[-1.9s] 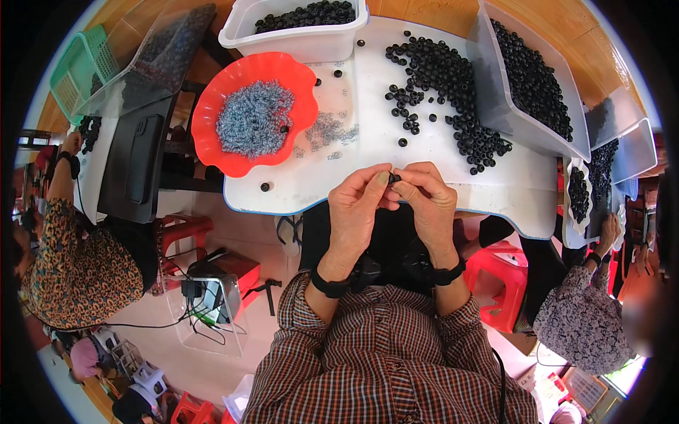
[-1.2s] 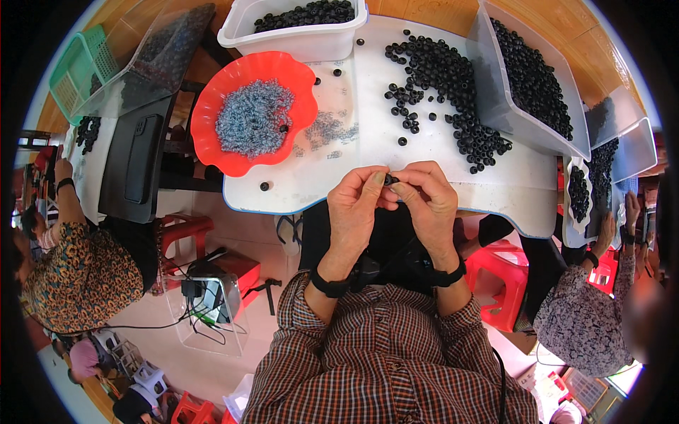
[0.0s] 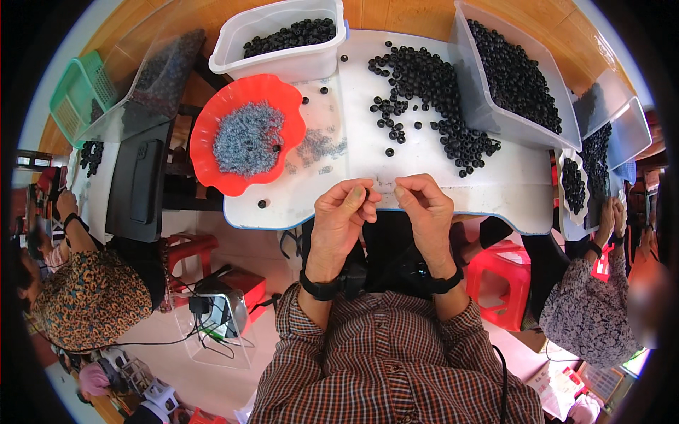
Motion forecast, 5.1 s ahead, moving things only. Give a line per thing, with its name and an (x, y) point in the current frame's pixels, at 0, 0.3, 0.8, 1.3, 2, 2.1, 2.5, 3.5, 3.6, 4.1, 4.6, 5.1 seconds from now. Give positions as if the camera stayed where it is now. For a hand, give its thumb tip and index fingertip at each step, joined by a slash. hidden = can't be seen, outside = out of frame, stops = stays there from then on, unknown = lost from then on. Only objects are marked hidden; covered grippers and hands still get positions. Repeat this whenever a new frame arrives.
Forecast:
black plastic bead: (389, 152) (389, 152) (389, 152) (389, 152) (389, 152) (389, 152) (389, 152) (389, 152) (399, 143) (399, 148) (394, 159) (387, 177)
small clear plastic insert: hidden hidden hidden hidden hidden (327, 172) (351, 180) hidden hidden hidden (417, 169) (399, 178)
left hand: (356, 188)/(369, 180) (350, 176)/(362, 172) (285, 28)/(307, 33) (323, 162)/(323, 158) (323, 172)/(318, 171) (324, 172)/(321, 171) (339, 176)/(350, 183) (402, 149)/(396, 136) (403, 151)/(396, 138) (403, 153)/(399, 143) (386, 156)/(393, 148) (375, 172)/(387, 166)
right hand: (398, 191)/(396, 184) (398, 188)/(399, 181) (399, 185)/(399, 180) (395, 187)/(396, 181) (362, 189)/(361, 183) (359, 187)/(357, 180) (361, 186)/(359, 177) (414, 175)/(417, 172) (414, 175)/(417, 172) (418, 174)/(422, 171) (417, 177)/(418, 173) (405, 183)/(403, 174)

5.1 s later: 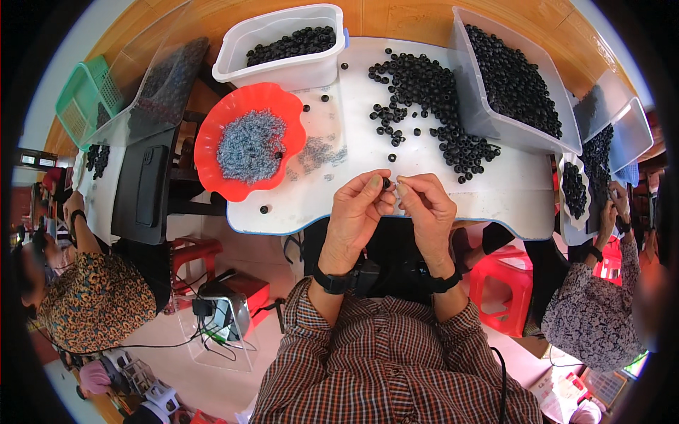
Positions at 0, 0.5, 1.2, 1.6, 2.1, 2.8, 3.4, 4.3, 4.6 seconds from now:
black plastic bead: (402, 139) (402, 139) (402, 139) (402, 139) (401, 147) (399, 157) (382, 187) hidden hidden
right hand: (403, 190)/(401, 181) (393, 194)/(391, 184) (387, 195)/(387, 194) (392, 180)/(392, 177) (407, 151)/(403, 135) (402, 162)/(401, 152) (389, 192)/(385, 181) stops

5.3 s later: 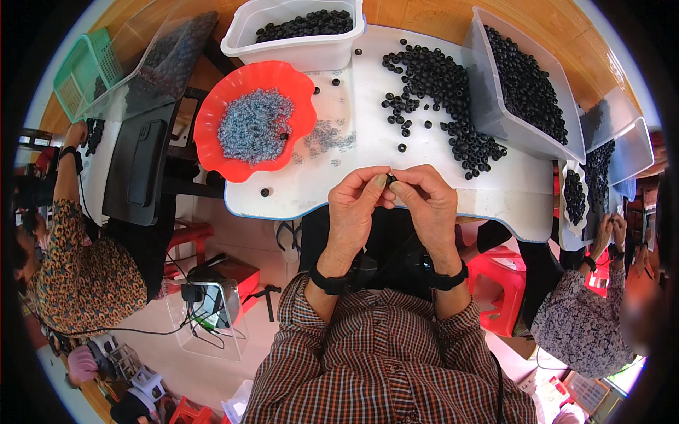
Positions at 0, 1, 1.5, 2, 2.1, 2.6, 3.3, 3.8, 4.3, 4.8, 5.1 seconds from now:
black plastic bead: (389, 179) (387, 183) (384, 183) (382, 183) (380, 183) (374, 155) hidden hidden hidden hidden hidden
left hand: (379, 177)/(387, 170) (379, 181)/(386, 170) (380, 178)/(384, 168) (374, 181)/(383, 169) (371, 181)/(382, 170) (364, 149)/(375, 143) (387, 88)/(388, 88) (389, 133)/(394, 128) (404, 135)/(400, 128) (396, 135)/(391, 131) (386, 155)/(381, 150)
right hand: (397, 184)/(396, 175) (396, 186)/(398, 181) (395, 183)/(394, 178) (402, 183)/(402, 174) (405, 182)/(405, 174) (419, 173)/(419, 165) (417, 170)/(418, 163) (415, 164)/(419, 158) (423, 150)/(423, 137) stops

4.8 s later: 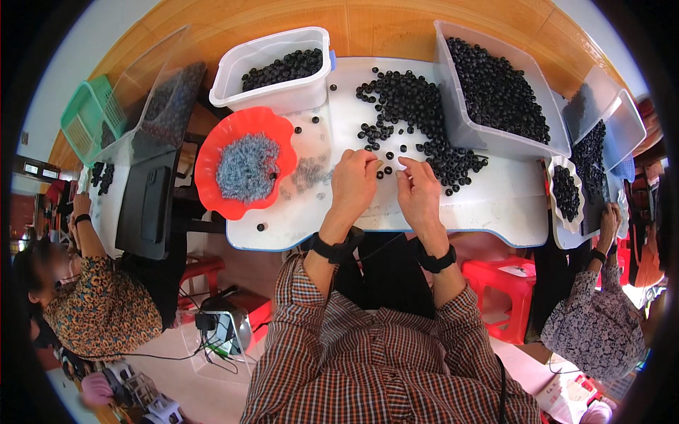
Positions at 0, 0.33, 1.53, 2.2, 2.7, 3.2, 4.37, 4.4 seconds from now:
black plastic bead: (380, 175) (374, 182) (353, 213) (319, 222) (319, 221) hidden (305, 228) (305, 227)
left hand: (376, 163)/(372, 160) (367, 183)/(363, 178) (347, 210)/(357, 199) (315, 221)/(321, 211) (314, 221)/(320, 211) unknown
right hand: (403, 174)/(401, 163) (402, 175)/(399, 166) (364, 216)/(358, 206) (331, 200)/(330, 194) (341, 192)/(337, 184) (339, 193)/(331, 184) (340, 196)/(336, 190) (340, 196)/(336, 191)

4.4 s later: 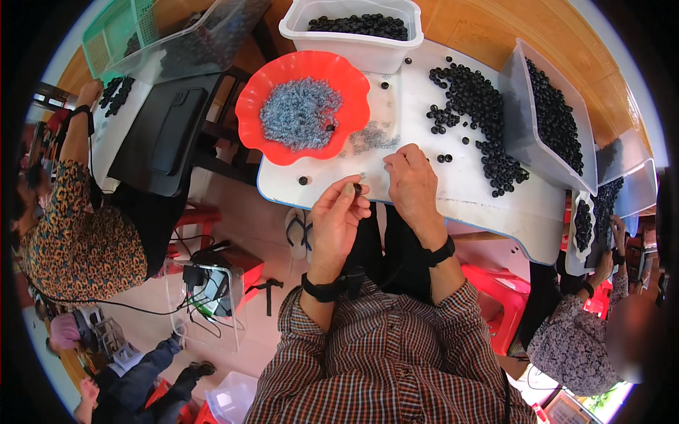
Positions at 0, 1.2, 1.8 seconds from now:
black plastic bead: (358, 189) (386, 196) hidden
left hand: (347, 187)/(356, 177) (377, 194)/(385, 185) (389, 211)/(399, 206)
right hand: (393, 166)/(391, 159) (396, 198)/(399, 176) (399, 216)/(400, 195)

